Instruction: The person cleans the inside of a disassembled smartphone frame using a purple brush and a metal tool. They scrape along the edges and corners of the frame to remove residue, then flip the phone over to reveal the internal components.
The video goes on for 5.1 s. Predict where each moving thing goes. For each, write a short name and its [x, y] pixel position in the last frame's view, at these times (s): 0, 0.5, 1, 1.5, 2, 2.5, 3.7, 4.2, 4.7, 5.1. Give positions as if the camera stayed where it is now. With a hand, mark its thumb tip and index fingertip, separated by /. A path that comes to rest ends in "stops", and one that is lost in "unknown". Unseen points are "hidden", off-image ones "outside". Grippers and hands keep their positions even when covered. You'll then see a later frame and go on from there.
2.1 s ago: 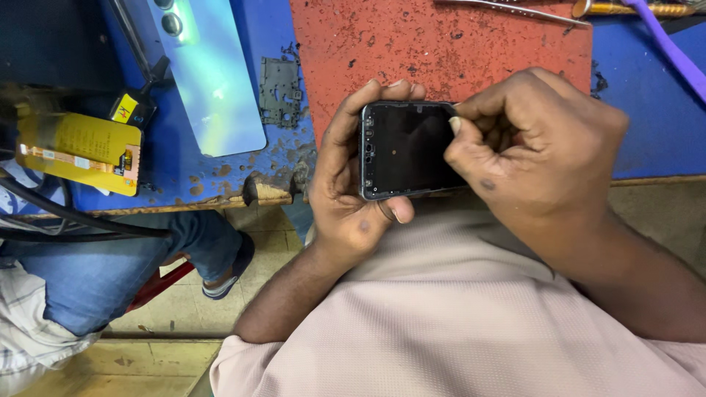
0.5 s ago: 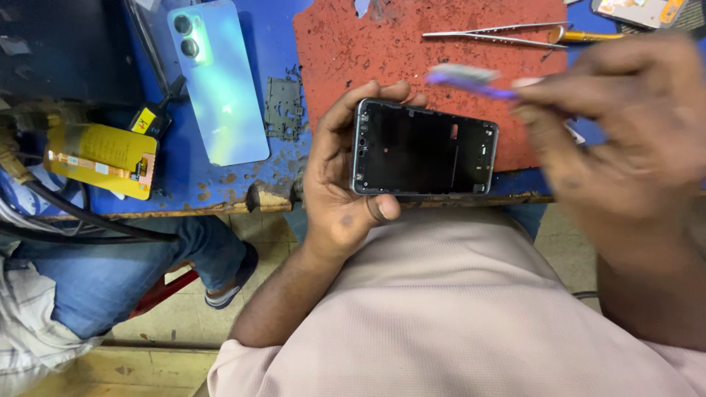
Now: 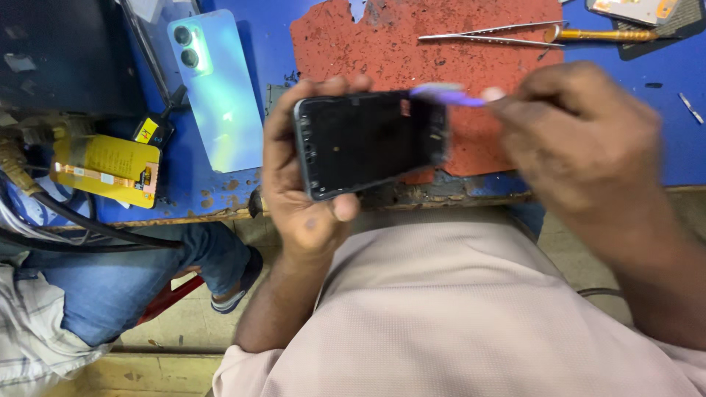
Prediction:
black disassembled smartphone frame: [370, 143] [401, 102] [394, 113] [391, 142] [383, 168] [361, 152] [296, 124] [334, 119] [273, 124] [278, 128]
purple toothbrush: [491, 103] [501, 135] [458, 157] [473, 161] [476, 166] [517, 92] [458, 189] [376, 170] [458, 122] [490, 125]
left hand: [350, 208]/[308, 99] [380, 159]/[298, 81] [369, 142]/[288, 80] [366, 212]/[410, 101] [385, 249]/[401, 120] [364, 219]/[375, 92] [321, 200]/[290, 56] [351, 199]/[336, 67] [286, 204]/[276, 60] [284, 209]/[288, 57]
right hand: [508, 117]/[507, 105] [487, 128]/[501, 111] [443, 176]/[436, 131] [462, 182]/[451, 124] [465, 179]/[467, 146] [520, 101]/[540, 83] [461, 194]/[471, 182] [387, 179]/[404, 166] [470, 146]/[485, 137] [495, 126]/[521, 127]

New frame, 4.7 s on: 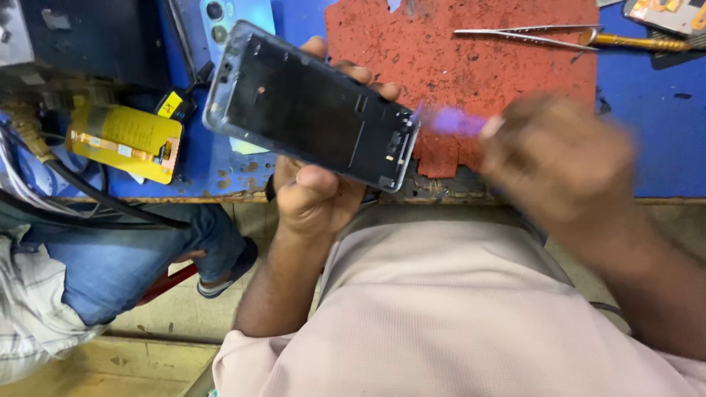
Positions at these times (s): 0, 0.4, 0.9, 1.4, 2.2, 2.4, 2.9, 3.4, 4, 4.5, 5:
black disassembled smartphone frame: [312, 107] [316, 112] [334, 97] [405, 55] [461, 30] [478, 31] outside outside outside outside outside
purple toothbrush: [483, 128] [516, 131] [637, 58] [627, 82] [676, 91] stops
left hand: [320, 181]/[318, 51] [317, 186]/[329, 49] [377, 192]/[335, 50] [422, 116]/[320, 33] [421, 109]/outside [424, 107]/outside [450, 88]/outside [432, 50]/outside [447, 61]/outside outside outside
right hand: [492, 153]/[508, 144] [519, 135]/[545, 136] [614, 89]/[634, 81] [642, 84]/[663, 79] outside outside outside outside [533, 25]/outside [597, 0]/outside [598, 3]/outside

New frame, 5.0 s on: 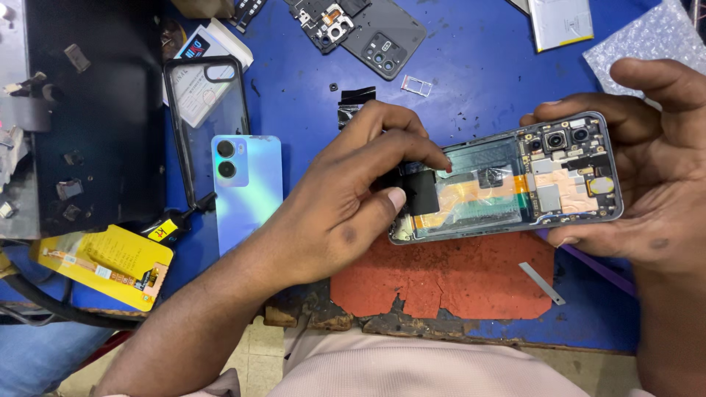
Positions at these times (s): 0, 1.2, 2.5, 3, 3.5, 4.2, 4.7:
black disassembled smartphone frame: [502, 180] [497, 155] [408, 88] [405, 48] [383, 73] [446, 46] [479, 34]
left hand: [392, 203]/[433, 164] [447, 235]/[425, 171] [331, 143]/[410, 107] [400, 154]/[348, 124] [398, 127]/[343, 116] [456, 69]/[422, 48] [493, 56]/[470, 18]
right hand: [542, 229]/[620, 74] [556, 222]/[666, 40] [597, 145]/[626, 82] outside outside outside outside

